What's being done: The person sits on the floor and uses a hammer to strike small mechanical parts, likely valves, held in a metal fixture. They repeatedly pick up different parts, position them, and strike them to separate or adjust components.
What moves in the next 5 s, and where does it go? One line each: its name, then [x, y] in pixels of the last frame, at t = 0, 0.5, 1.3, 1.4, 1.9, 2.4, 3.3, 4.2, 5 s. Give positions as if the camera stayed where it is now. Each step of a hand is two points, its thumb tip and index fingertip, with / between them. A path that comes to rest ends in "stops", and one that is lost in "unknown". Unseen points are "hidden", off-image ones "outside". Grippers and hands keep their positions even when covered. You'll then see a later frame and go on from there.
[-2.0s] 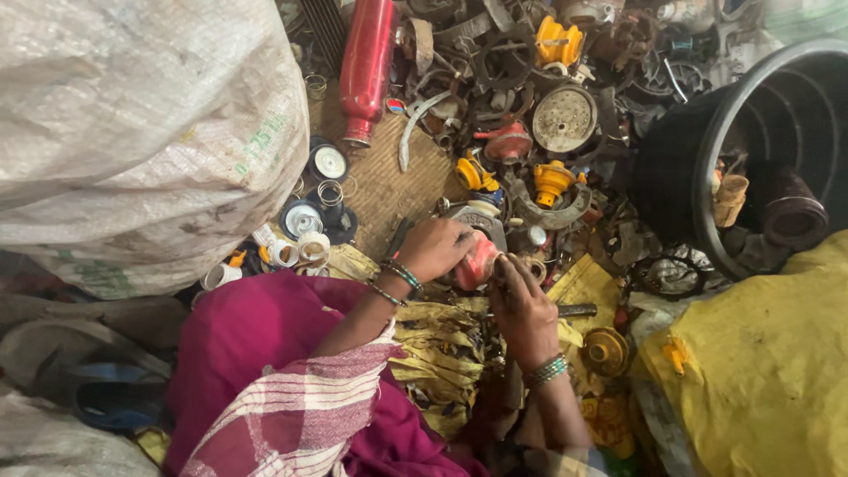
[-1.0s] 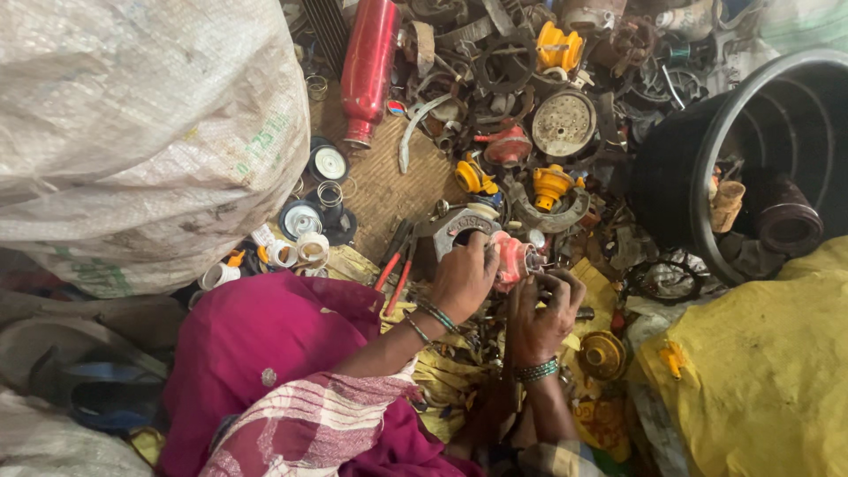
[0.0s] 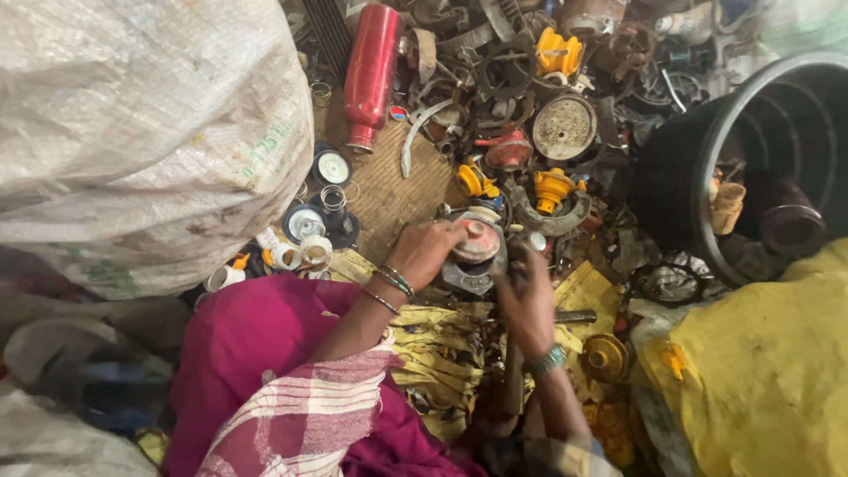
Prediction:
red gas regulator valve body: [476, 244] [490, 236] [503, 280] [521, 290] [534, 265] [537, 270] [519, 279] [495, 293] [430, 252]
hammer with wooden handle: [513, 347] [513, 347] [513, 347] [513, 347] [513, 347] [513, 347] [513, 347] [513, 347] [516, 311]
left hand: [453, 237]/[465, 232] [436, 207]/[432, 203] [424, 207]/[423, 204] [422, 206]/[422, 206] [492, 271]/[497, 229] [520, 286]/[525, 259] [514, 260]/[520, 244] [495, 315]/[517, 265] [429, 277]/[421, 228]
right hand: [497, 273]/[518, 245] [467, 257]/[504, 217] [471, 283]/[509, 261] [471, 287]/[509, 266] [572, 265]/[546, 244] [573, 270]/[537, 245] [566, 274]/[529, 252] [539, 268]/[497, 276] [504, 315]/[505, 320]

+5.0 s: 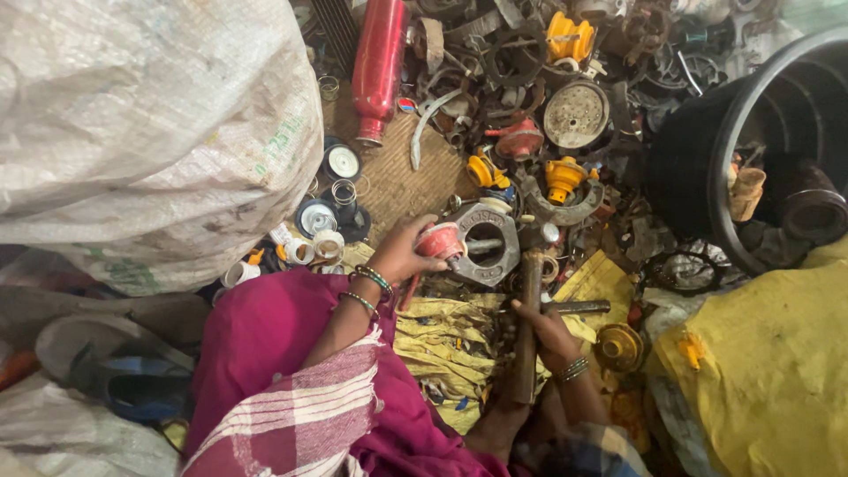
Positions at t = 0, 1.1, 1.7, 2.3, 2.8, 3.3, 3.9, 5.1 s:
red gas regulator valve body: [441, 244] [451, 250] [454, 247] [443, 251] [447, 245] [436, 255] [450, 254] [476, 250]
hammer with wooden handle: [529, 302] [492, 281] [528, 287] [564, 266] [546, 275] [512, 275] [542, 280] [515, 288]
left hand: [441, 268]/[432, 220] [449, 245]/[434, 238] [438, 258]/[434, 238] [430, 248]/[435, 233] [440, 252]/[437, 227] [435, 253]/[433, 245] [439, 263]/[434, 238] [457, 271]/[472, 223]
right hand: [517, 305]/[517, 310] [493, 303]/[513, 296] [517, 308]/[536, 293] [554, 285]/[559, 285] [536, 305]/[544, 303] [507, 303]/[521, 300] [527, 312]/[538, 304] [508, 306]/[519, 299]

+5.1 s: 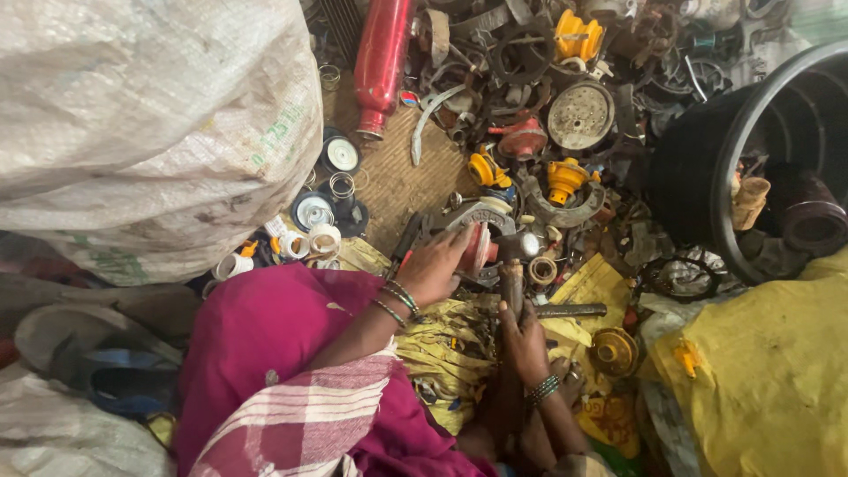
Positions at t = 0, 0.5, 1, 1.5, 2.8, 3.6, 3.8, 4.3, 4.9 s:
red gas regulator valve body: [474, 249] [477, 238] [490, 232] [495, 235] [490, 243] [484, 249] [487, 251] [486, 247] [485, 237]
hammer with wooden handle: [511, 289] [530, 277] [534, 269] [668, 284] [581, 274] [538, 326] stops
round red valve cover: hidden hidden hidden hidden [629, 195] [629, 195] [629, 195] [635, 215] [394, 284]
left hand: [455, 270]/[472, 222] [470, 255]/[473, 209] [483, 238]/[488, 210] [488, 251]/[490, 216] [482, 254]/[500, 209] [466, 262]/[475, 237] [460, 252]/[478, 238] [473, 247]/[489, 223] [428, 280]/[408, 247]
right hand: [504, 306]/[515, 300] [517, 300]/[527, 290] [529, 293]/[551, 281] [603, 304]/[635, 290] [566, 296]/[569, 288] [605, 236]/[623, 222] [607, 219]/[629, 201] [639, 213]/[653, 213] [585, 255]/[578, 234]

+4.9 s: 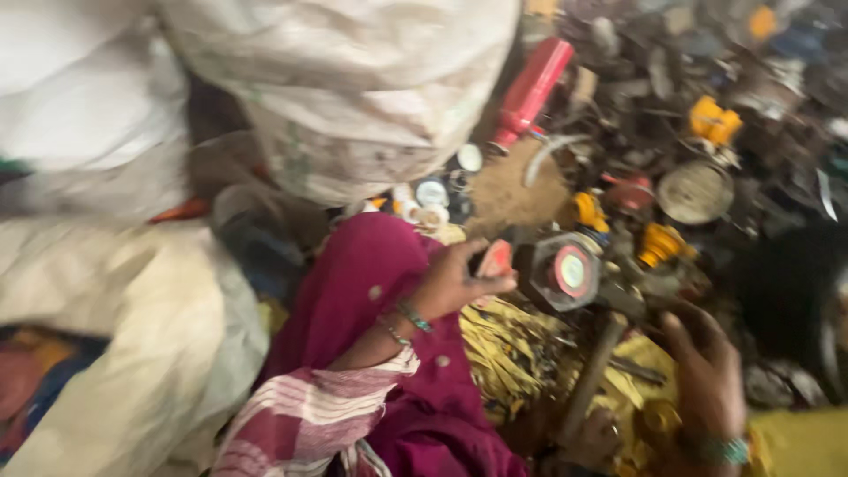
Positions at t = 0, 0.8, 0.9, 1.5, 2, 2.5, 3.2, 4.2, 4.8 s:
red gas regulator valve body: [571, 270] [571, 270] [571, 270] [571, 270] [568, 285] [592, 292] [594, 303] [592, 305] [588, 253]
round red valve cover: [496, 261] outside outside hidden hidden hidden hidden hidden hidden
left hand: [511, 284]/[500, 253] [77, 302]/[32, 301] [73, 299]/[33, 296] [512, 256]/[515, 232] [544, 299]/[571, 263] [583, 325]/[612, 269] [584, 336]/[618, 280] [581, 325]/[623, 289] [575, 284]/[596, 229]
right hand: [665, 319]/[663, 300] [669, 327]/[668, 316] [662, 322]/[662, 312] [586, 328]/[602, 313] [546, 303]/[587, 270] [596, 308]/[623, 281] [618, 314]/[625, 307] [605, 328]/[611, 313] [596, 328]/[597, 316]

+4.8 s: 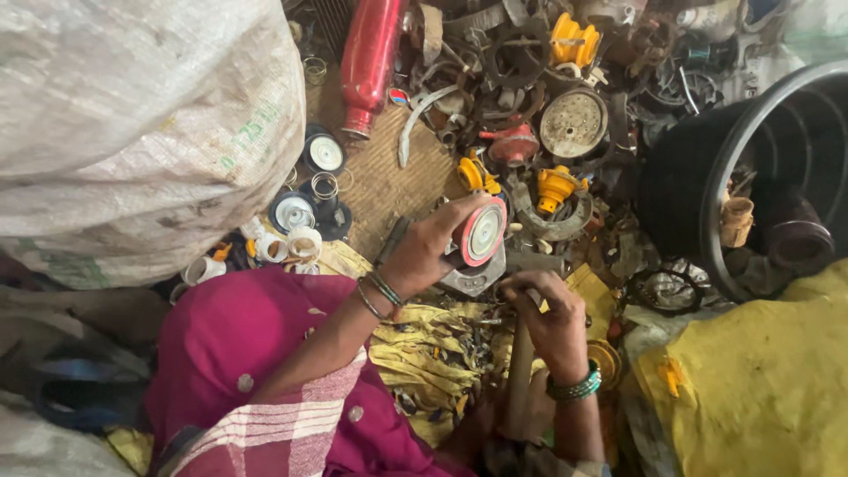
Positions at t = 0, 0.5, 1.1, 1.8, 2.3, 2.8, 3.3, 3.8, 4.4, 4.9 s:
red gas regulator valve body: [480, 232] [487, 267] [484, 264] [483, 269] [480, 278] [472, 271] [470, 262] [483, 272] [476, 271] [474, 280]
left hand: [478, 260]/[482, 199] [482, 273]/[514, 245] [477, 264]/[512, 247] [473, 268]/[503, 241] [462, 279]/[507, 251] [454, 273]/[499, 245] [468, 286]/[488, 228] [485, 306]/[503, 238] [469, 294]/[496, 236] [462, 310]/[493, 253]
right hand: [512, 294]/[509, 284] [486, 284]/[503, 262] [498, 276]/[503, 257] [497, 279]/[501, 266] [484, 291]/[487, 275] [485, 287]/[489, 279] [484, 293]/[488, 287] [508, 290]/[515, 279] [505, 286]/[509, 275] [505, 306]/[488, 291]

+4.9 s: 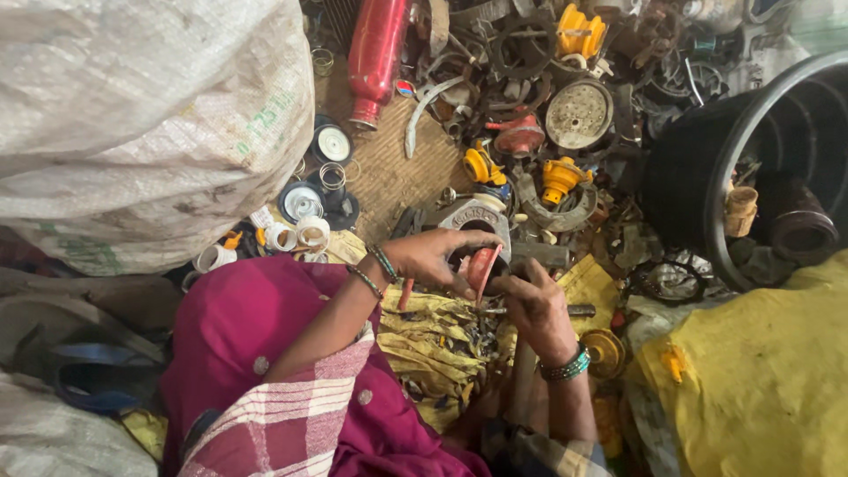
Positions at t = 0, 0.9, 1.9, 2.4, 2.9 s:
red gas regulator valve body: [480, 269] [470, 258] [470, 260] [473, 254] [453, 228]
left hand: [468, 299]/[498, 244] [498, 237]/[481, 257] [492, 235]/[490, 251] [491, 226]/[492, 228] [469, 203]/[462, 211]
right hand: [510, 296]/[493, 281] [489, 281]/[486, 271] [492, 288]/[490, 281] [477, 272]/[486, 261] [462, 310]/[453, 307]

